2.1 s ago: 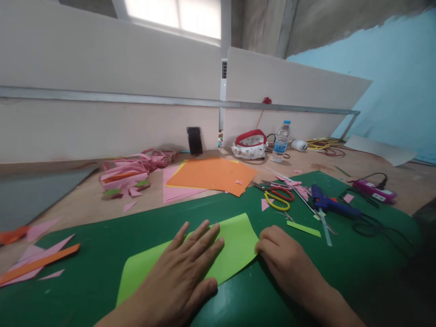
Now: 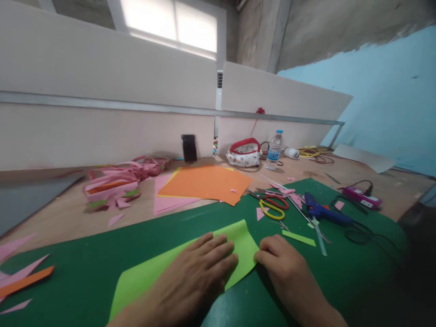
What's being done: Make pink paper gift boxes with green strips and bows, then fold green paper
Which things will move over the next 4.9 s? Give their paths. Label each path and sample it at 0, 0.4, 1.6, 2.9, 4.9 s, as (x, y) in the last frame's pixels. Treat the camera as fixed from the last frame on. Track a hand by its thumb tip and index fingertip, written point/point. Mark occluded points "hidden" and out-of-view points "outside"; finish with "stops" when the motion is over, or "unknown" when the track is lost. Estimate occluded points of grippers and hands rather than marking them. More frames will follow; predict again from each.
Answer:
light green paper sheet: (187, 259) (206, 271) (212, 255) (211, 269) (192, 223)
left hand: (226, 283)/(242, 266) (231, 239)/(229, 210) (225, 214)/(221, 220) (215, 234)/(198, 244) unknown
right hand: (266, 253)/(263, 268) (270, 250)/(261, 259) (242, 235)/(251, 252) (277, 186)/(269, 193) (244, 170)/(232, 182)

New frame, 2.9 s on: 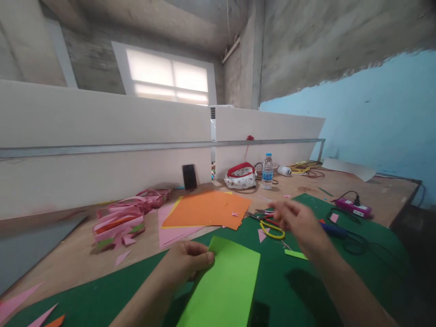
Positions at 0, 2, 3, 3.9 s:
light green paper sheet: (221, 291) (199, 250) (191, 275) (193, 291)
right hand: (268, 205)/(264, 211) (241, 192)/(232, 205) (231, 224)/(229, 226) (228, 231)/(230, 230)

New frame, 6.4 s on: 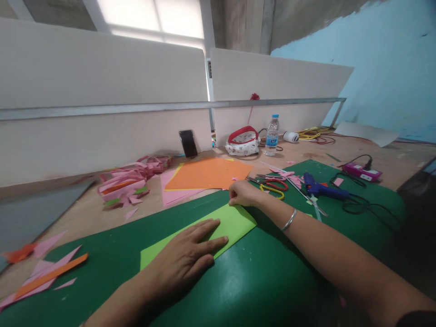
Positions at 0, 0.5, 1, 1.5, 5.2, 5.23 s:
light green paper sheet: (203, 238) (199, 244) (205, 238) (208, 233) (222, 231) (223, 233)
left hand: (214, 260)/(228, 239) (167, 297)/(183, 257) (212, 251)/(222, 228) (208, 251)/(220, 229) (219, 225)/(209, 229) (219, 225)/(209, 229)
right hand: (228, 202)/(227, 198) (228, 203)/(228, 199) (229, 204)/(229, 199) (214, 279)/(209, 268) (239, 267)/(234, 259) (241, 267)/(237, 258)

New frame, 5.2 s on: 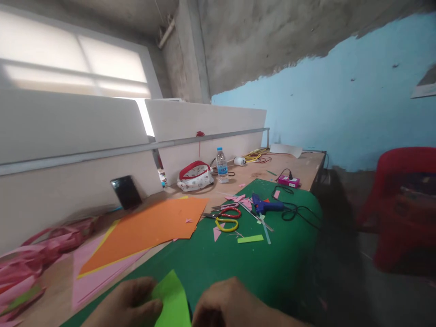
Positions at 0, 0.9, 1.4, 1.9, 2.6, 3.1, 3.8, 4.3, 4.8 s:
light green paper sheet: (173, 307) outside outside outside outside outside outside outside outside
scissors with yellow and red handles: (225, 217) (219, 218) (218, 293) (212, 305) (207, 312) (210, 311) (211, 310) (210, 304) (210, 305)
left hand: (166, 299)/(153, 311) (151, 271)/(142, 294) (136, 264)/(136, 280) (134, 264)/(133, 283) (136, 266)/(137, 282) (138, 266)/(136, 288) (143, 266)/(136, 290) (142, 266)/(135, 293) (144, 267)/(136, 294)
right hand: outside (218, 221)/(218, 215) (207, 315)/(203, 289) outside/(196, 316) outside outside outside outside/(201, 317) unknown

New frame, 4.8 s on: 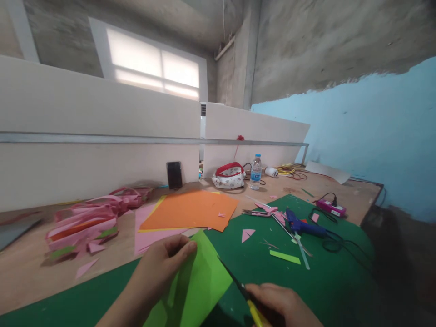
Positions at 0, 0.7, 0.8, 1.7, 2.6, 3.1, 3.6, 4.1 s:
light green paper sheet: (192, 291) (196, 295) (195, 295) (198, 298) (200, 302) (200, 304) stops
left hand: (200, 241)/(189, 262) (206, 243)/(192, 265) (206, 243)/(191, 266) (208, 247)/(194, 268) (211, 249)/(196, 269) (212, 250)/(198, 271) stops

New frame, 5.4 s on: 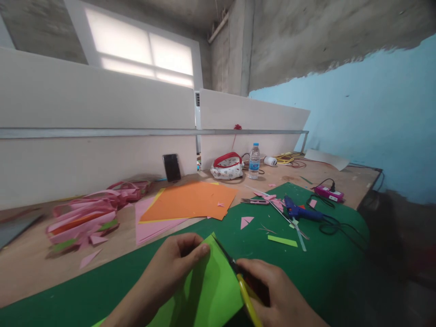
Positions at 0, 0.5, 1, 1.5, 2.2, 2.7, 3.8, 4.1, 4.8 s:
light green paper sheet: (201, 294) (202, 295) (204, 295) (201, 299) (200, 312) (236, 247) (190, 239) (181, 239) (195, 248)
scissors with yellow and red handles: (241, 280) (243, 280) (242, 280) (259, 240) (267, 242) (267, 242) (267, 242) (263, 244) (258, 221)
thin green paper sliver: hidden hidden hidden (228, 255) (228, 255) (228, 255) (226, 289) hidden hidden
left hand: (213, 245)/(201, 262) (213, 246)/(202, 263) (214, 247)/(203, 265) (213, 249)/(202, 265) (216, 256)/(206, 274) (188, 230)/(182, 247) (159, 269)/(159, 269) (160, 264)/(159, 262) (162, 285)/(149, 246)
right hand: (240, 298)/(226, 280) (241, 295)/(228, 282) (240, 295)/(227, 283) (262, 240)/(255, 224) (230, 285)/(239, 291) (278, 227)/(282, 237) outside (291, 270)/(278, 257) outside/(155, 295)

